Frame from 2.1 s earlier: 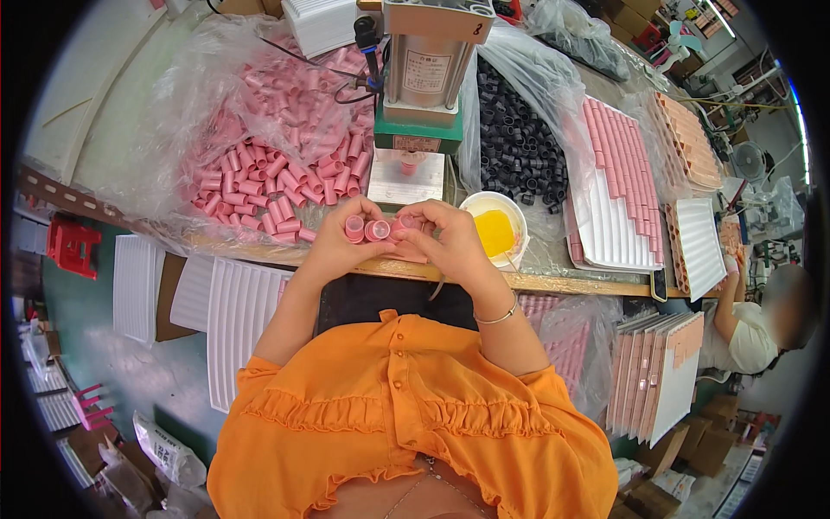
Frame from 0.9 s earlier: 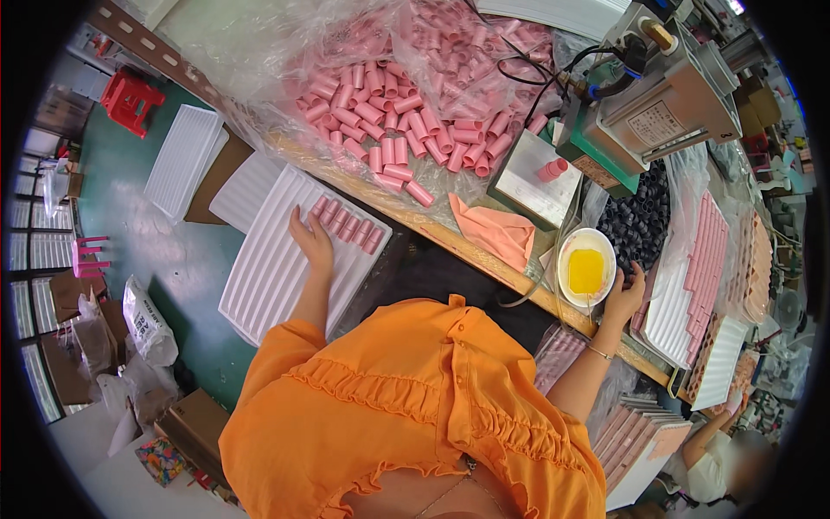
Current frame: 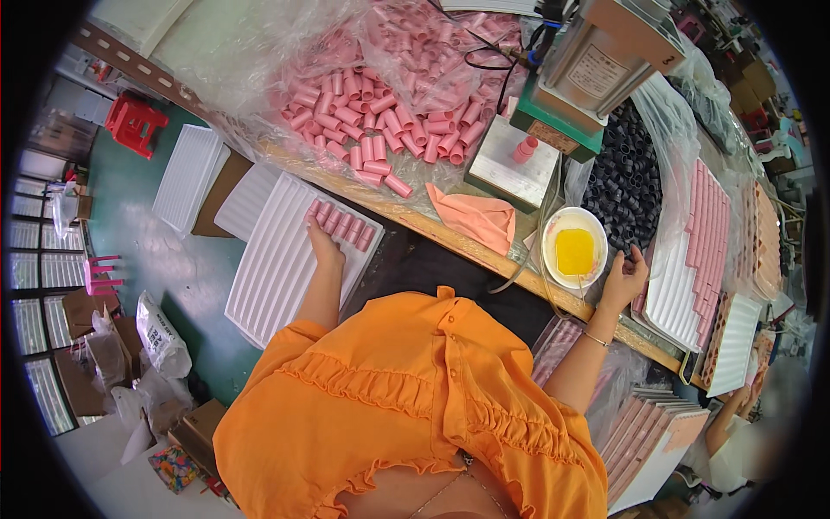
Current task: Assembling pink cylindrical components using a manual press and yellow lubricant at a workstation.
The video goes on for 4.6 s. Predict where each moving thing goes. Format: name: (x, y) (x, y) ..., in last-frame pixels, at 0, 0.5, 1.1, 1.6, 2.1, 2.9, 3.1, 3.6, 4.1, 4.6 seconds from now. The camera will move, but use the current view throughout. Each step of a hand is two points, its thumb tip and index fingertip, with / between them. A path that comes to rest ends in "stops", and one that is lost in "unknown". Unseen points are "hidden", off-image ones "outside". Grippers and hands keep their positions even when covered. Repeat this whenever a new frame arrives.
pink tube shell: (398, 186) (398, 186) (397, 184) (526, 227) (547, 216) (590, 238) (586, 229) (545, 212) (509, 201) (470, 127)
black plastic insert: hidden hidden (612, 277) (565, 250) (566, 249) (588, 236) (584, 228) (557, 222) hidden hidden
pink cylindrical cap: hidden hidden hidden hidden hidden hidden (670, 245) (663, 253) (524, 214) hidden
left hand: (309, 215)/(316, 209) (295, 212)/(307, 220) (390, 187)/(400, 176) (513, 235)/(525, 220) (540, 215)/(546, 207) (576, 228)/(579, 231) (569, 222)/(571, 222) (538, 217)/(535, 203) (503, 214)/(499, 189) (468, 146)/(470, 126)
right hand: (622, 253)/(634, 246) (621, 249)/(627, 251) (620, 272)/(622, 267) (564, 255)/(570, 253) (569, 259)/(574, 256) (655, 254)/(655, 250) (670, 236)/(674, 241) (652, 252)/(660, 255) (521, 226)/(531, 193) (509, 160)/(526, 143)

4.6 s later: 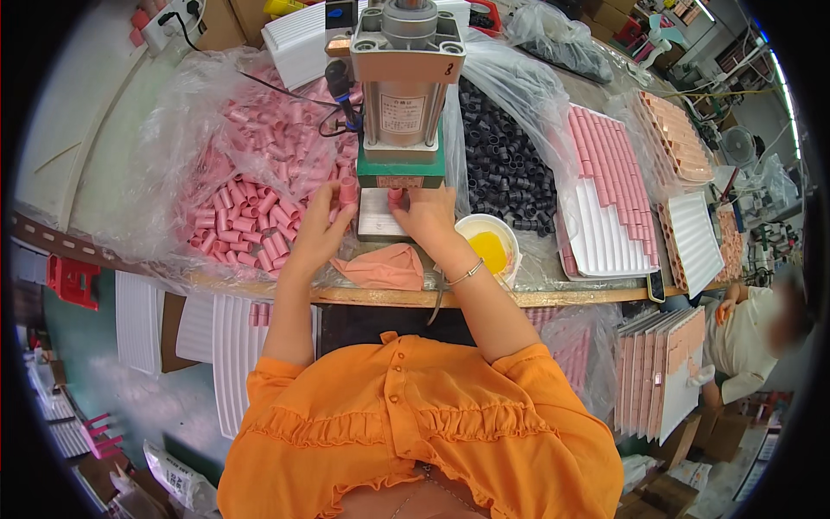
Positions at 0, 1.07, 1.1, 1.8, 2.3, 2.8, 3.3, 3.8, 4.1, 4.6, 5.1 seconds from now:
assembled pink tube: (396, 199) (462, 303) (457, 307) hidden hidden (295, 226) (423, 262) (433, 247) (425, 245) (409, 253) hidden
pink tube shell: (348, 193) (399, 196) (399, 196) (399, 196) (399, 196) (399, 196) (399, 196) (399, 196) (399, 196) (399, 196) (405, 199)
pink tube shell: hidden hidden hidden hidden (294, 214) (311, 215) (444, 253) (452, 238) (446, 236) (433, 242) (380, 201)
black plastic insert: hidden hidden hidden hidden (539, 233) (498, 248) (482, 246) (463, 235) (458, 236) hidden hidden
pink cylindrical cap: hidden hidden hidden hidden hidden hidden hidden (594, 170) (584, 169) (457, 245) hidden
left hand: (354, 209)/(349, 190) (450, 313)/(435, 273) (446, 323)/(434, 281) (317, 226)/(320, 211) (288, 222)/(298, 206) (315, 228)/(313, 214) (439, 266)/(444, 246) (448, 251)/(455, 232) (438, 248)/(447, 229) (415, 253)/(430, 232) (388, 206)/(387, 193)
right hand: (396, 203)/(404, 182) (455, 303)/(459, 293) (453, 309)/(455, 298) (524, 238)/(528, 228) (536, 236)/(545, 226) (501, 256)/(504, 251) (484, 256)/(492, 251) (577, 188)/(580, 189) (572, 169)/(583, 176) (453, 254)/(459, 214) (402, 211)/(410, 192)

